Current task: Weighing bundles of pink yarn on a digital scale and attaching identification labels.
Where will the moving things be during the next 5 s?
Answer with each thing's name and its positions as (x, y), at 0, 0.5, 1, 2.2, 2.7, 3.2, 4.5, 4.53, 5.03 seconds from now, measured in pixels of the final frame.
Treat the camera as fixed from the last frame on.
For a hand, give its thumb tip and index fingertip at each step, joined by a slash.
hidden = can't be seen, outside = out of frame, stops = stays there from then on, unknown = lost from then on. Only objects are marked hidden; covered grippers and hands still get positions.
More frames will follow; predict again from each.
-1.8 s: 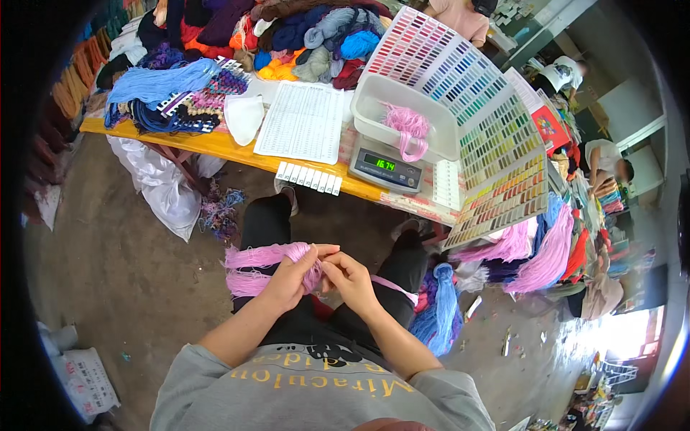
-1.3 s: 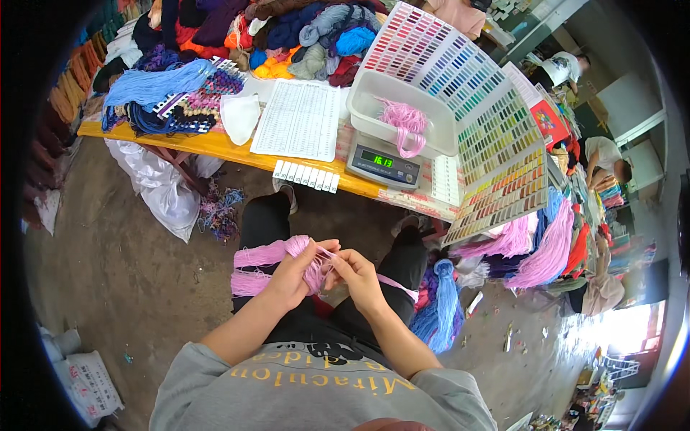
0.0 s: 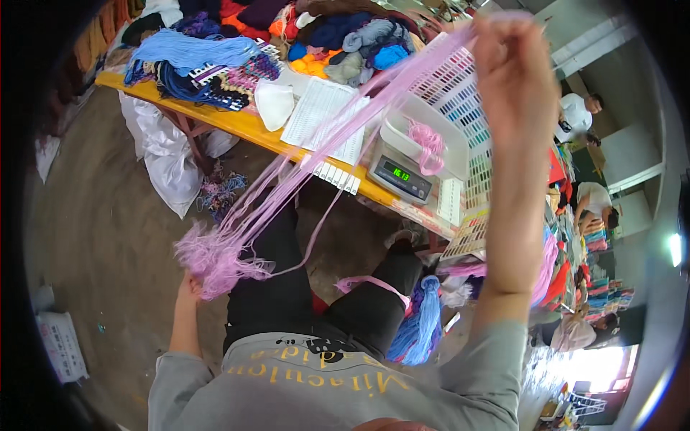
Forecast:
large pink yarn hank: (213, 262) (211, 286) (226, 263) (295, 245) (287, 239) (215, 265) (270, 249) (270, 249) (286, 243)
white label tag: (355, 186) (355, 186) (355, 186) (355, 186) (355, 186) (355, 186) (356, 190) (356, 191) (337, 229)
left hand: (187, 262)/(197, 265) (187, 282)/(200, 285) (213, 238)/(229, 245) (319, 232)/(339, 238) (299, 220)/(319, 228) (180, 250)/(188, 245) (301, 235)/(322, 247) (300, 235)/(321, 246) (323, 228)/(328, 233)

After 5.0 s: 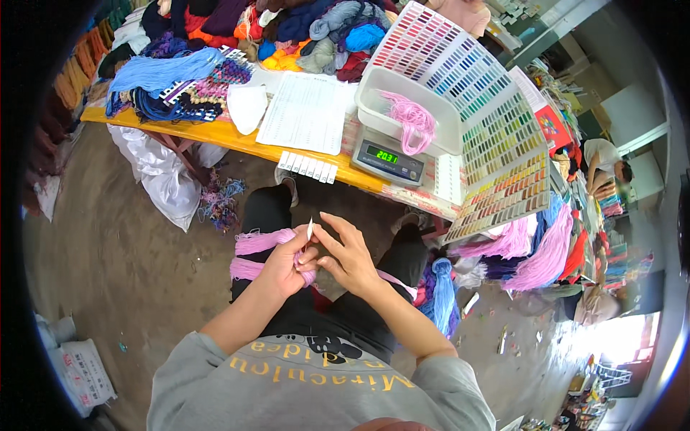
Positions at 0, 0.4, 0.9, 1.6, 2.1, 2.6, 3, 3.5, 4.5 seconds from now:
large pink yarn hank: (267, 248) (258, 246) (267, 253) (284, 257) (295, 266) (295, 267) (294, 271) (264, 248) (240, 228)
small pink yarn bundle: (413, 121) (411, 119) (383, 200) (341, 284) (362, 274) (359, 282) (359, 285) (381, 294) (378, 275)
white label tag: (310, 228) (306, 237) (325, 271) (351, 279) (363, 281) (365, 284) (391, 289) (415, 292) hidden
left hand: (304, 227)/(310, 232) (294, 228)/(295, 234) (317, 262)/(318, 261) (349, 273)/(349, 266) (353, 284)/(357, 276) (361, 282)/(360, 279) (359, 285)/(358, 281) (269, 229)/(284, 226) (199, 182)/(215, 188)
right hand: (320, 260)/(316, 227) (405, 161)/(422, 146) (348, 286)/(352, 287) (356, 288)/(354, 295) (367, 283)/(373, 283) (371, 280)/(371, 282) (365, 282)/(364, 291) (487, 285)/(480, 287) (431, 310)/(435, 306)

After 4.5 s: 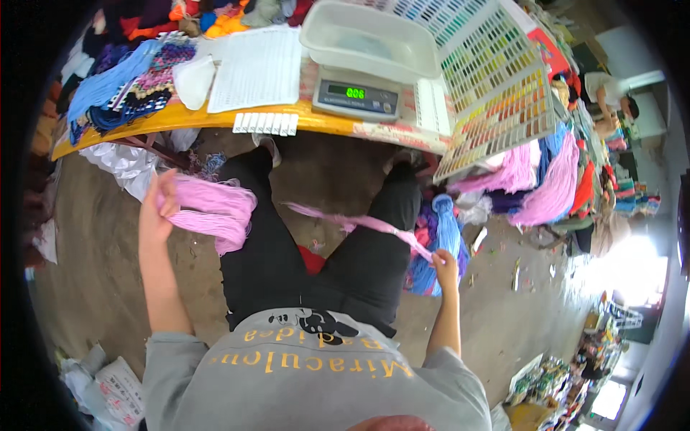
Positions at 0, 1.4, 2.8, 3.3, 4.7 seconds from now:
large pink yarn hank: (210, 207) (229, 245) (195, 236) (188, 222) (234, 204)
small pink yarn bundle: (372, 224) hidden (352, 229) stops
small pink yarn bundle: hidden (328, 239) outside (367, 42) (349, 49)
left hand: (159, 175)/(176, 175) (166, 216)/(170, 233) (157, 215)/(174, 211) (189, 208)/(209, 202) (267, 164)/(296, 160)
right hand: (434, 255)/(438, 251) (417, 225)/(416, 228) unknown

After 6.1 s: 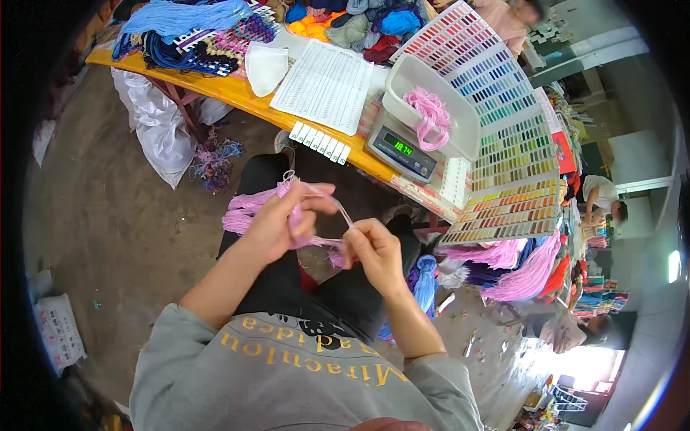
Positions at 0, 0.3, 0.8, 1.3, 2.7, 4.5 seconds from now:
large pink yarn hank: (264, 209) (237, 221) (207, 254) (212, 218) (262, 208) (269, 220)
white label tag: (344, 155) (344, 155) (344, 155) (344, 155) (323, 196) (337, 233)
left hand: (292, 179)/(322, 196) (186, 217)/(192, 228) (189, 213)/(203, 214) (212, 196)/(230, 201) (316, 198)/(319, 206) (327, 244)/(329, 234)
right hand: (353, 230)/(349, 233) (549, 79)/(527, 76) unknown

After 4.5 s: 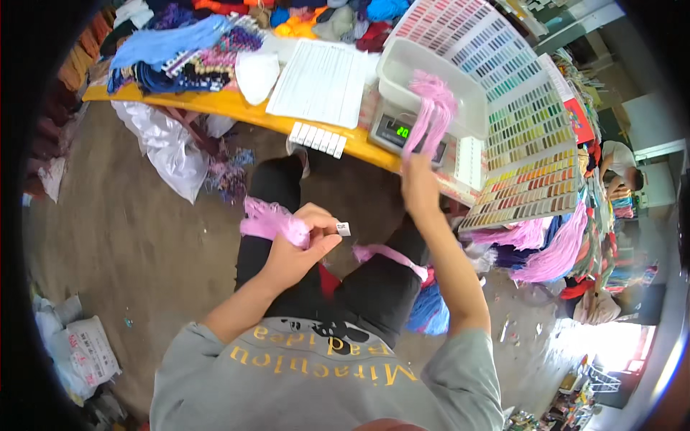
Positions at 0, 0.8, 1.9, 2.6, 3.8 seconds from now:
large pink yarn hank: (275, 222) (309, 246) (312, 238) (281, 216) (305, 235)
small pink yarn bundle: (432, 110) (373, 280) (375, 281) (383, 250) (422, 273)
white label tag: (343, 228) (381, 268) (377, 282) (411, 266) (429, 276)
left hand: (336, 240)/(337, 230) (366, 275)/(380, 255) (368, 277)/(373, 275) (268, 167)/(279, 166) (338, 237)/(349, 237)
right hand: (405, 170)/(409, 160) (382, 272)/(381, 289) (384, 285)/(377, 292) (464, 301)/(467, 299) (347, 252)/(339, 254)

